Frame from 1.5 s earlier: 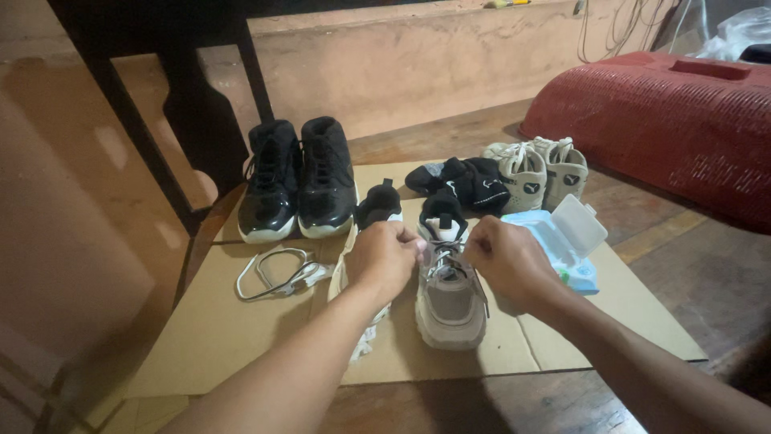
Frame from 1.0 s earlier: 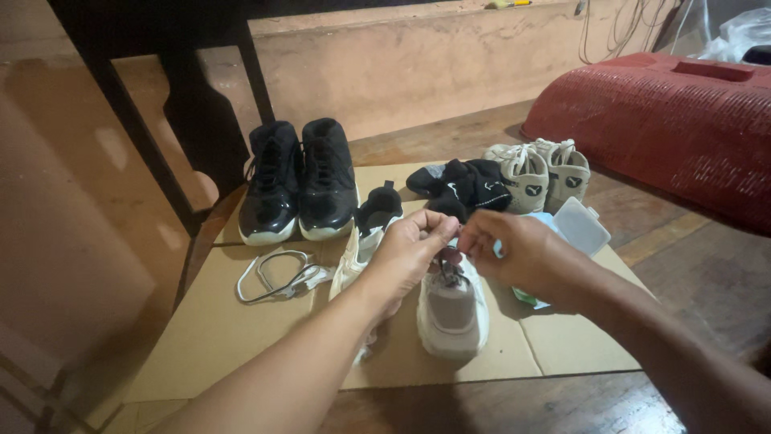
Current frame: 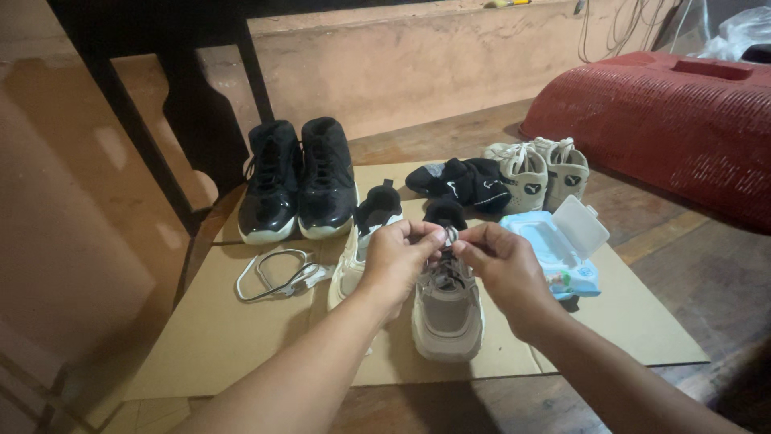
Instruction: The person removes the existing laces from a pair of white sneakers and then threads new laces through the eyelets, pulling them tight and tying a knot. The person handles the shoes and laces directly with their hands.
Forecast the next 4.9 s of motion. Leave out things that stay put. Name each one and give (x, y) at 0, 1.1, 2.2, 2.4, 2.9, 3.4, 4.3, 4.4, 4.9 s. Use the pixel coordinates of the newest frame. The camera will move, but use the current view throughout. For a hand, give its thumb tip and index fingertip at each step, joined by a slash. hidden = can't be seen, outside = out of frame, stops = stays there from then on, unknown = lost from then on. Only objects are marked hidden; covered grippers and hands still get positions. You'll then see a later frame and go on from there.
left hand: (442, 233)/(443, 233) (443, 245)/(441, 240) (438, 247)/(438, 243) (438, 248)/(437, 244) (440, 256)/(429, 235) (432, 255)/(432, 259) (413, 248)/(417, 269) (416, 247)/(421, 266) (419, 245)/(424, 260)
right hand: (456, 244)/(456, 246) (451, 253)/(446, 246) (451, 260)/(456, 244) (453, 264)/(456, 245) (449, 258)/(449, 254) (453, 257)/(455, 258) (455, 250)/(455, 234) (435, 259)/(437, 236) (436, 267)/(439, 248)

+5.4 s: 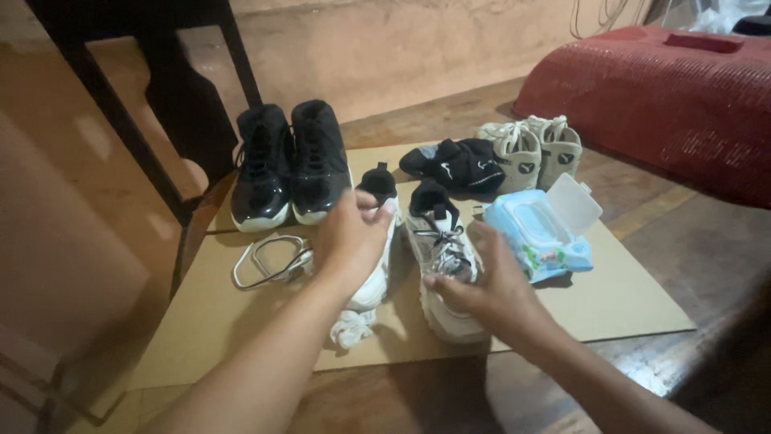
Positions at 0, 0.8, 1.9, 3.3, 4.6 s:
white sneaker with black collar: (445, 265) (437, 222) (406, 173) (417, 150) (338, 187)
white sneaker with black collar: (378, 250) (378, 250) (378, 250) (378, 250) (394, 284)
black socks: (455, 165) (455, 165) (474, 114) (446, 167) (446, 167)
left hand: (399, 211)/(380, 206) (451, 233)/(428, 209) (471, 270)/(466, 214) (406, 120)/(395, 114) (393, 267)/(390, 237)
right hand: (434, 278)/(476, 222) (469, 254)/(484, 222) (480, 113)/(479, 100) (415, 139)/(422, 112) (413, 244)/(419, 239)

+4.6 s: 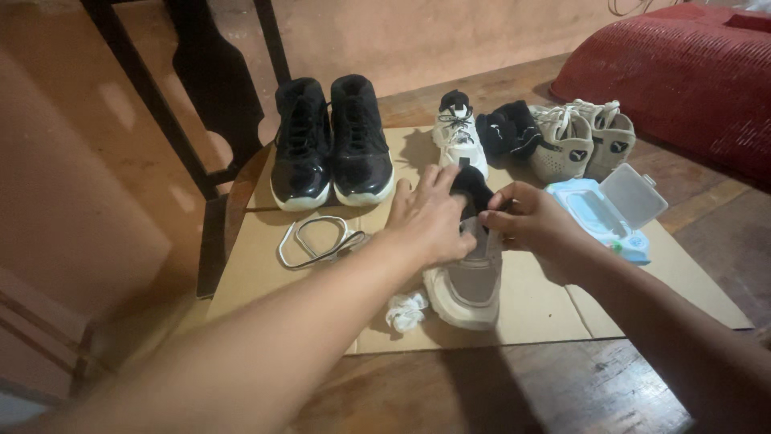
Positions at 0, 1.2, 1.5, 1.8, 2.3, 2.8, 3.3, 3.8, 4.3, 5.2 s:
white sneaker with black collar: (467, 259) (473, 241) (498, 218) (493, 239) (490, 256) stops
loose white and black shoelace: (318, 242) (318, 242) (318, 242) (325, 245) (349, 217) (433, 222) (472, 244) (429, 260) (527, 203) (491, 227)
crumpled white wipe: (406, 311) (410, 321) (409, 315) (408, 307) (407, 292) stops
left hand: (464, 240)/(459, 207) (414, 306)/(404, 261) (394, 276)/(400, 262) (411, 296)/(417, 277) (382, 191)/(375, 209) (421, 184)/(417, 202) (505, 204)/(507, 192) (521, 190)/(512, 213) (453, 213)/(451, 235) (476, 239)/(486, 221)
right hand: (486, 216)/(491, 210) (469, 250)/(477, 221) (523, 203)/(522, 193) (505, 231)/(520, 198) (457, 210)/(464, 176) (493, 210)/(483, 210) (515, 215)/(501, 191) (525, 203)/(522, 205) (659, 191)/(636, 199) (523, 240)/(508, 230)

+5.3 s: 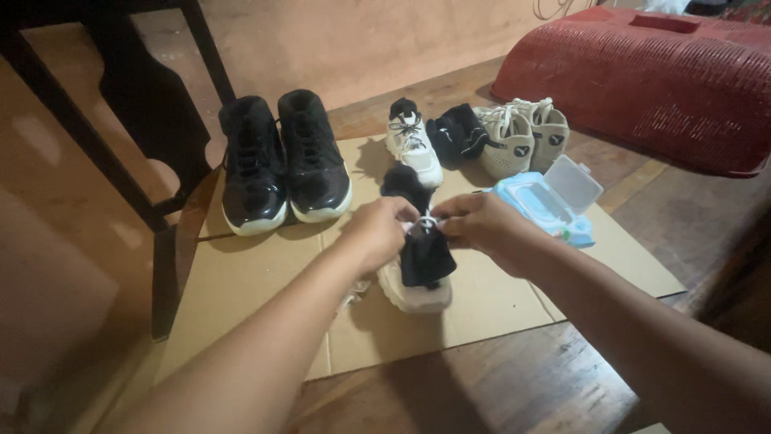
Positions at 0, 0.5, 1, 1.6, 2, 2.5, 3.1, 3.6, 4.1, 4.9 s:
loose white and black shoelace: (425, 223) (434, 207) (428, 230) (449, 181) (440, 174) (443, 189) (428, 200) (431, 211) (441, 216) (425, 243)
left hand: (408, 226)/(415, 219) (380, 276)/(374, 290) (453, 171)/(441, 161) (447, 151)/(462, 169) (430, 180)/(439, 202) (415, 207)/(415, 234) (410, 209)/(420, 230) (411, 239)/(418, 247) (404, 240)/(408, 251) (391, 223)/(407, 249)
right hand: (439, 224)/(428, 218) (510, 156)/(501, 145) (463, 152)/(445, 142) (461, 166)/(440, 159) (474, 131)/(459, 135) (491, 124)/(481, 123) (450, 187)/(457, 198) (454, 191)/(459, 196) (464, 189)/(467, 190) (430, 239)/(422, 227)

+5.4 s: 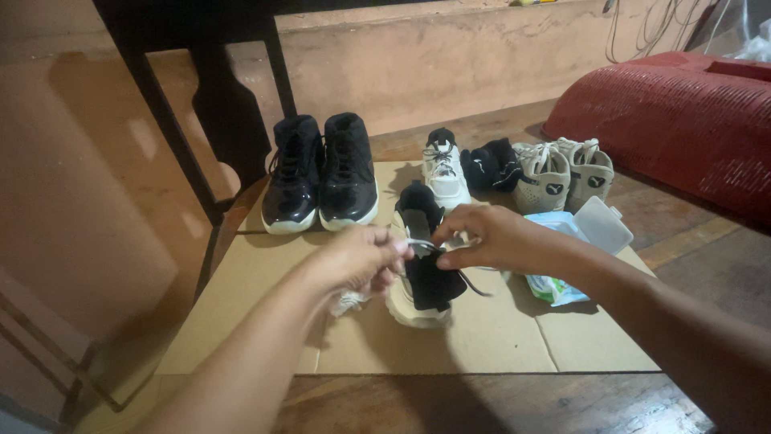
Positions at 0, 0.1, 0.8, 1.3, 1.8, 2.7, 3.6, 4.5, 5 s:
loose white and black shoelace: (422, 246) (424, 233) (368, 240) (436, 235) (434, 230) (443, 225) (448, 222) (437, 227) (442, 226)
left hand: (406, 245)/(410, 260) (403, 228)/(408, 243) (264, 257)/(268, 269) (441, 222)/(440, 252) (423, 221)/(422, 241) (435, 234)/(434, 239) (445, 224)/(442, 237) (442, 236)/(433, 238) (437, 229)/(427, 236)
right hand: (442, 266)/(433, 245) (439, 261)/(435, 241) (477, 232)/(477, 243) (432, 242)/(431, 240) (461, 227)/(448, 228) (459, 233)/(455, 218) (461, 223)/(449, 217) (469, 220)/(453, 214) (455, 228)/(445, 223)

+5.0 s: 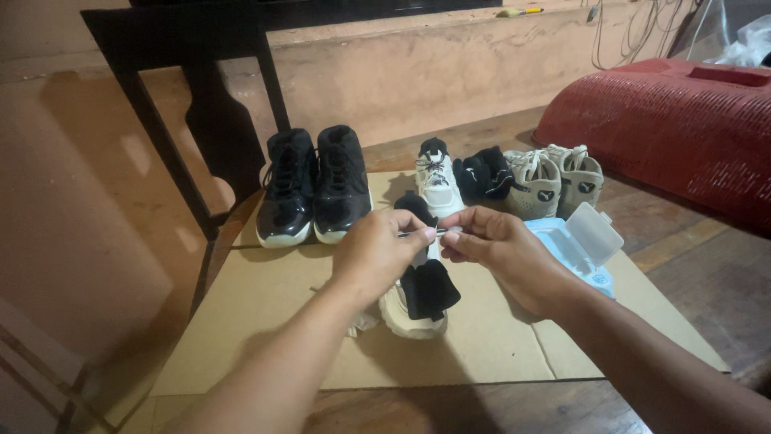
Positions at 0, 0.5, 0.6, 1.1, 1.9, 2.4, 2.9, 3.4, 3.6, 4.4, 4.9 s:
white sneaker with black collar: (417, 276) (417, 276) (417, 276) (412, 271) (404, 269) (407, 256) stops
loose white and black shoelace: (436, 231) (432, 248) (431, 263) (414, 265) (405, 257) (418, 248) (432, 225) (429, 227) (428, 218) (451, 282) (464, 315)
left hand: (430, 235)/(421, 242) (422, 227)/(413, 241) (424, 252)/(409, 266) (402, 256)/(394, 221) (392, 258)/(393, 244) (418, 230)/(415, 218) (434, 182)/(433, 172) (428, 215)/(438, 236) (446, 266)/(457, 273) (421, 198)/(434, 212) (450, 261)/(448, 271)
right hand: (449, 234)/(439, 229) (440, 290)/(451, 313) (434, 270)/(437, 295) (433, 250)/(422, 208) (424, 235)/(421, 217) (431, 209)/(422, 201) (432, 209)/(420, 228) (444, 191)/(430, 200) (446, 185)/(436, 190) (432, 211)/(421, 222) (460, 270)/(458, 280)

